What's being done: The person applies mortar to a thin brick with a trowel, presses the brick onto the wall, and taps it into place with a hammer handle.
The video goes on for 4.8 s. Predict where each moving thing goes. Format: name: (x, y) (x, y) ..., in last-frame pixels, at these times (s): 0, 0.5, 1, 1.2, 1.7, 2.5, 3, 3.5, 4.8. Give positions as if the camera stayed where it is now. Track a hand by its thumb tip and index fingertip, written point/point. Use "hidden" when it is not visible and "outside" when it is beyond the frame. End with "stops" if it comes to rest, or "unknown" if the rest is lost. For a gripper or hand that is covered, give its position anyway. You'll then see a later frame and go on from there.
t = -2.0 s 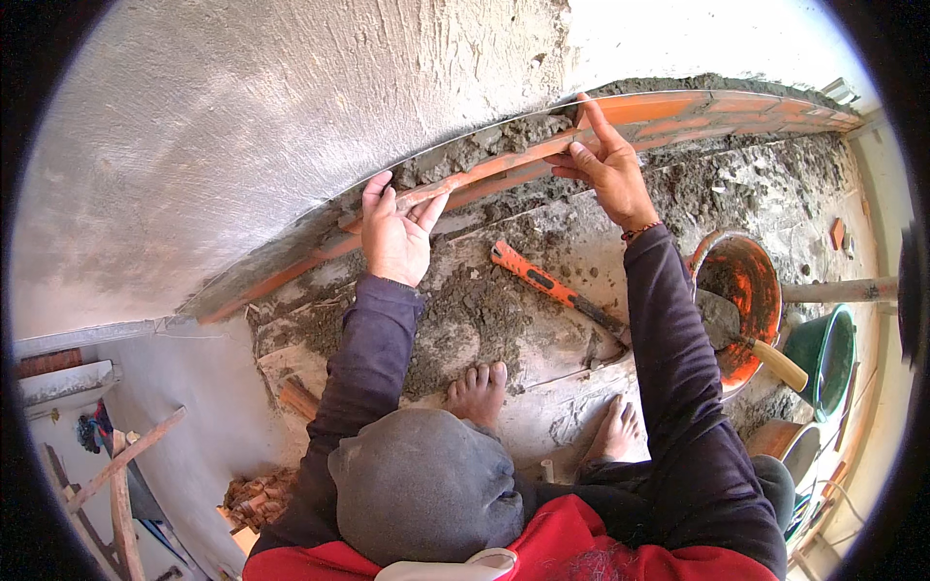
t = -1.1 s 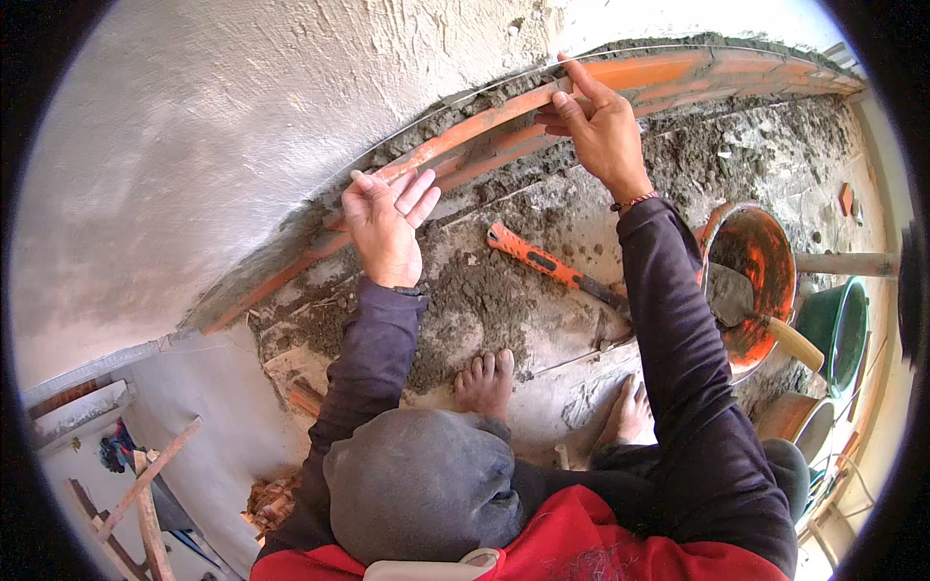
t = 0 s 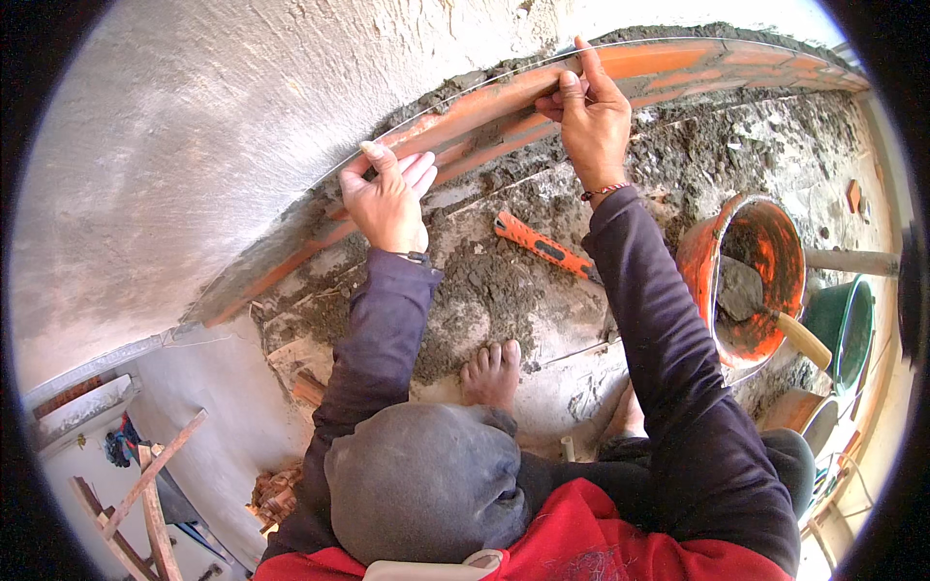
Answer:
orange-handled claw hammer: (586, 269) (586, 269) (586, 269) (586, 269) (586, 269) (586, 269) (588, 271) (593, 287) (615, 227)
left hand: (371, 139)/(381, 151) (376, 134)/(379, 151) (380, 141)/(377, 151) (382, 138)/(377, 151) (385, 141)/(367, 146) (388, 143)/(376, 154) (429, 168)/(406, 151) (390, 173)/(408, 140) (384, 137)/(433, 131)
right hand: (564, 75)/(574, 42) (556, 79)/(574, 46) (550, 84)/(573, 73) (549, 81)/(571, 75) (546, 81)/(568, 83) (578, 84)/(590, 81) (597, 295)/(592, 272) (608, 324)/(609, 300) (631, 275)/(624, 274)

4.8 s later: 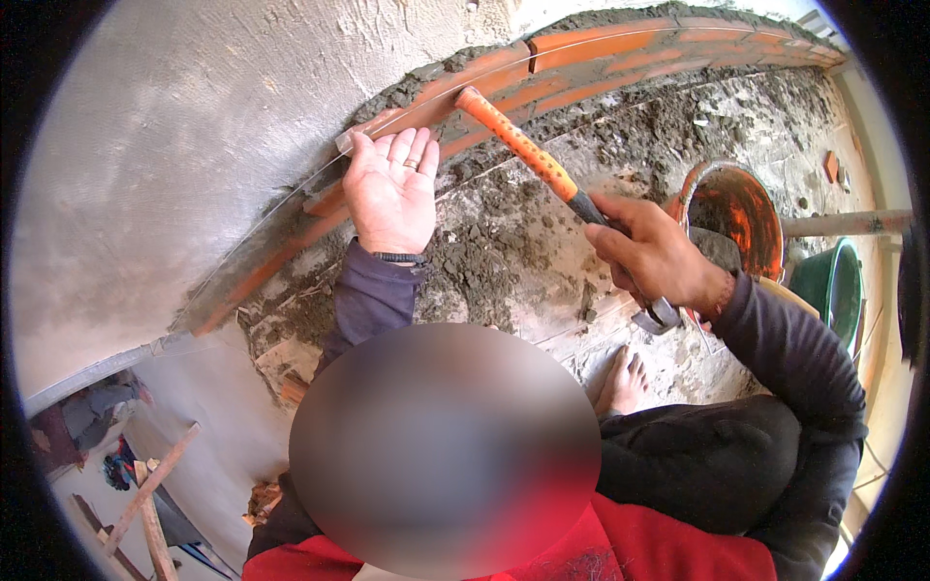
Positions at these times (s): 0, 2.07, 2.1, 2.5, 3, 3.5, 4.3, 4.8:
orange-handled claw hammer: (571, 195) (492, 202) (492, 200) (606, 194) (602, 202) (579, 219) (550, 231) (539, 223)
left hand: (351, 133)/(399, 127) (326, 168)/(400, 129) (326, 166)/(400, 129) (327, 162)/(402, 132) (348, 144)/(422, 119) (347, 145)/(418, 116) (321, 164)/(394, 126) (310, 187)/(382, 152)
right hand: (594, 243)/(588, 244) (504, 230)/(519, 227) (505, 230)/(519, 226) (604, 218)/(582, 211) (601, 226)/(586, 229) (581, 237)/(572, 246) (557, 244)/(559, 263) (542, 244)/(538, 256)

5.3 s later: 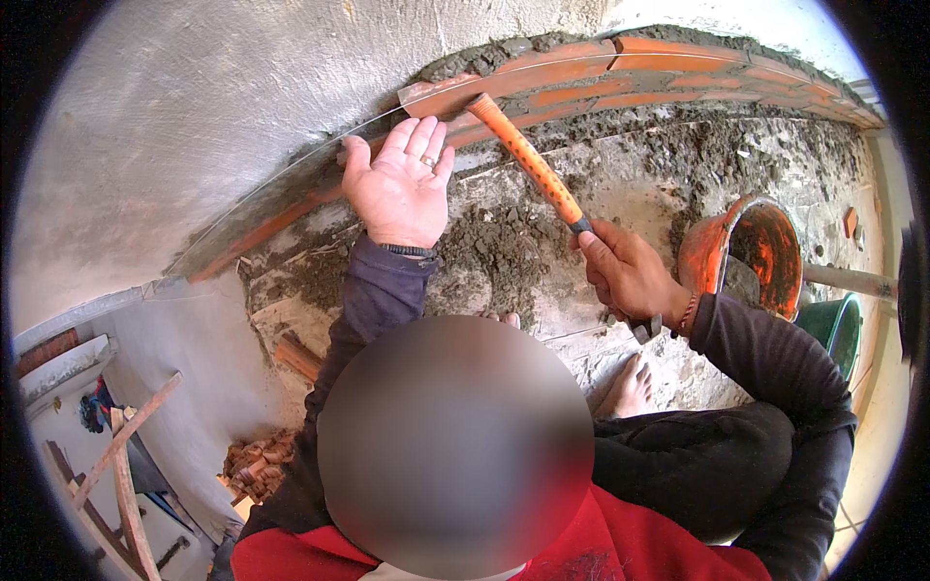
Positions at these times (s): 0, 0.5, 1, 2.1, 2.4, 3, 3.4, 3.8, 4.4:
orange-handled claw hammer: (575, 219) (641, 211) (631, 209) (618, 213) (610, 214) (584, 222) (581, 232) (578, 244) (583, 216)
left hand: (350, 134)/(420, 116) (402, 86)/(457, 113) (399, 87)/(456, 104) (397, 91)/(440, 88) (368, 102)/(453, 100) (355, 121)/(434, 101) (357, 123)/(436, 99) (357, 119)/(436, 97) (354, 120)/(429, 101)
right hand: (582, 240)/(575, 252) (646, 227)/(625, 237) (634, 224)/(619, 243) (621, 234)/(620, 260) (613, 231)/(614, 259) (589, 235)/(595, 266) (585, 246)/(590, 278) (583, 247)/(588, 282) (587, 227)/(592, 266)

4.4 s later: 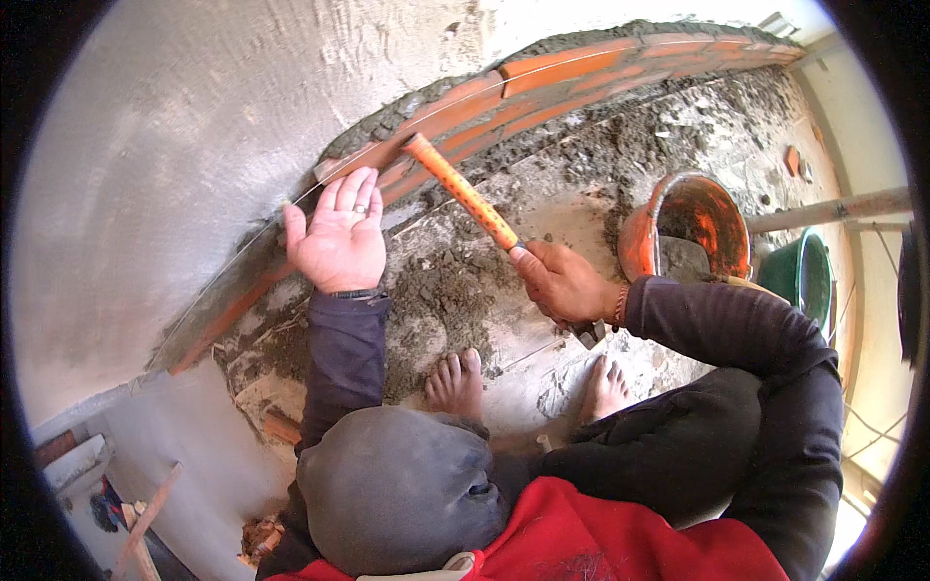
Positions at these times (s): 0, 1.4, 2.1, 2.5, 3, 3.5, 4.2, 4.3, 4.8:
orange-handled claw hammer: (511, 243) (536, 306) (524, 313) stops
wooden-handled trowel: (708, 273) hidden hidden (711, 276) (738, 269) (720, 287) (797, 277) (766, 221) (462, 228)
left hand: (285, 202)/(349, 169) (333, 194)/(338, 180) (394, 218)/(395, 206) (317, 441)/(454, 447) (395, 397)/(482, 386) (406, 406)/(449, 366) (628, 492)/(631, 438) (613, 509)/(614, 451) (421, 580)/(470, 525)
right hand: (515, 253)/(531, 287) (561, 322)/(562, 303) (580, 268)/(583, 258) (751, 304)/(760, 282) (790, 322)/(794, 303) (751, 317)/(757, 306) (781, 346)/(797, 324) (772, 315)/(788, 280) (483, 227)/(516, 218)

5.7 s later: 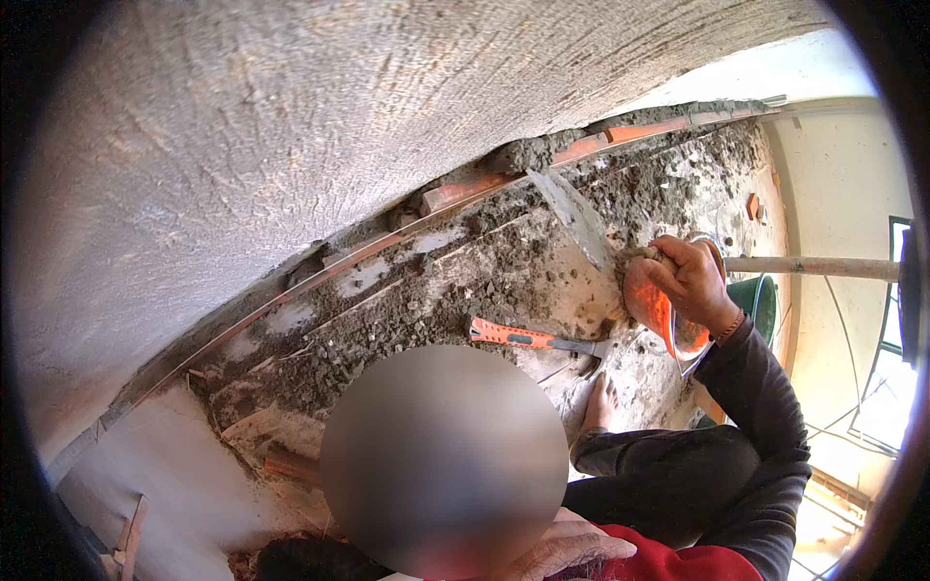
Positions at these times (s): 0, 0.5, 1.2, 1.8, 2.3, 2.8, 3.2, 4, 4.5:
wooden-handled trowel: (602, 247) (664, 271) (621, 273) (633, 228) (732, 331) (597, 237) (516, 212) (387, 273) (688, 263)
left hand: (586, 555)/(604, 501) (597, 549)/(610, 498) (610, 574)/(628, 523) (597, 565)/(613, 516) (591, 565)/(604, 517) (556, 567)/(567, 518) (483, 520)/(493, 473) (487, 549)/(500, 502) outside/(585, 573)
right hand: (647, 266)/(655, 257) (702, 311)/(704, 303) (684, 298)/(691, 298) (675, 255)/(687, 257) (742, 363)/(733, 375) (577, 286)/(573, 281) (459, 232)/(464, 233) (341, 333)/(346, 328) (671, 342)/(663, 327)

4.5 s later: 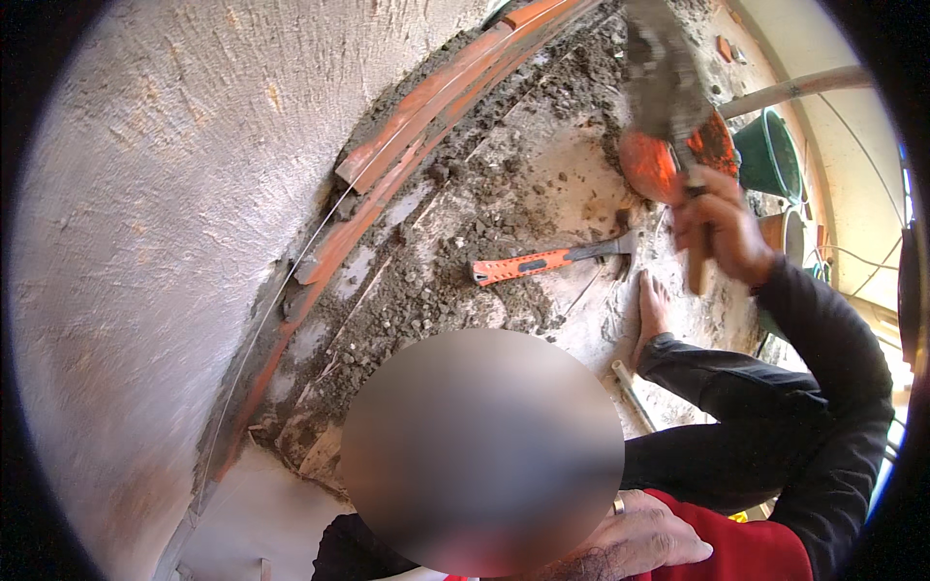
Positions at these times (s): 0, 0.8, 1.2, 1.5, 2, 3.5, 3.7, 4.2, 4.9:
orange-handled claw hammer: (567, 256) (567, 256) (567, 256) (566, 235) (600, 218) (586, 227) (582, 236) (600, 238) (611, 213)
wooden-handled trowel: (674, 119) (730, 193) (715, 189) stops
left hand: outside/(652, 524) (683, 549)/(705, 485) (541, 400)/(531, 348) (428, 189)/(420, 217) (353, 152)/(379, 169) (339, 241)/(375, 163) (338, 241)/(375, 163) (334, 236)/(373, 158) (335, 236)/(366, 164)
right hand: (690, 210)/(675, 197) (759, 201)/(767, 195) (588, 277)/(581, 244) (585, 264)/(579, 242) (606, 268)/(588, 262) (657, 306)/(597, 217) (653, 310)/(590, 218) (654, 301)/(597, 208) (645, 291)/(597, 204)

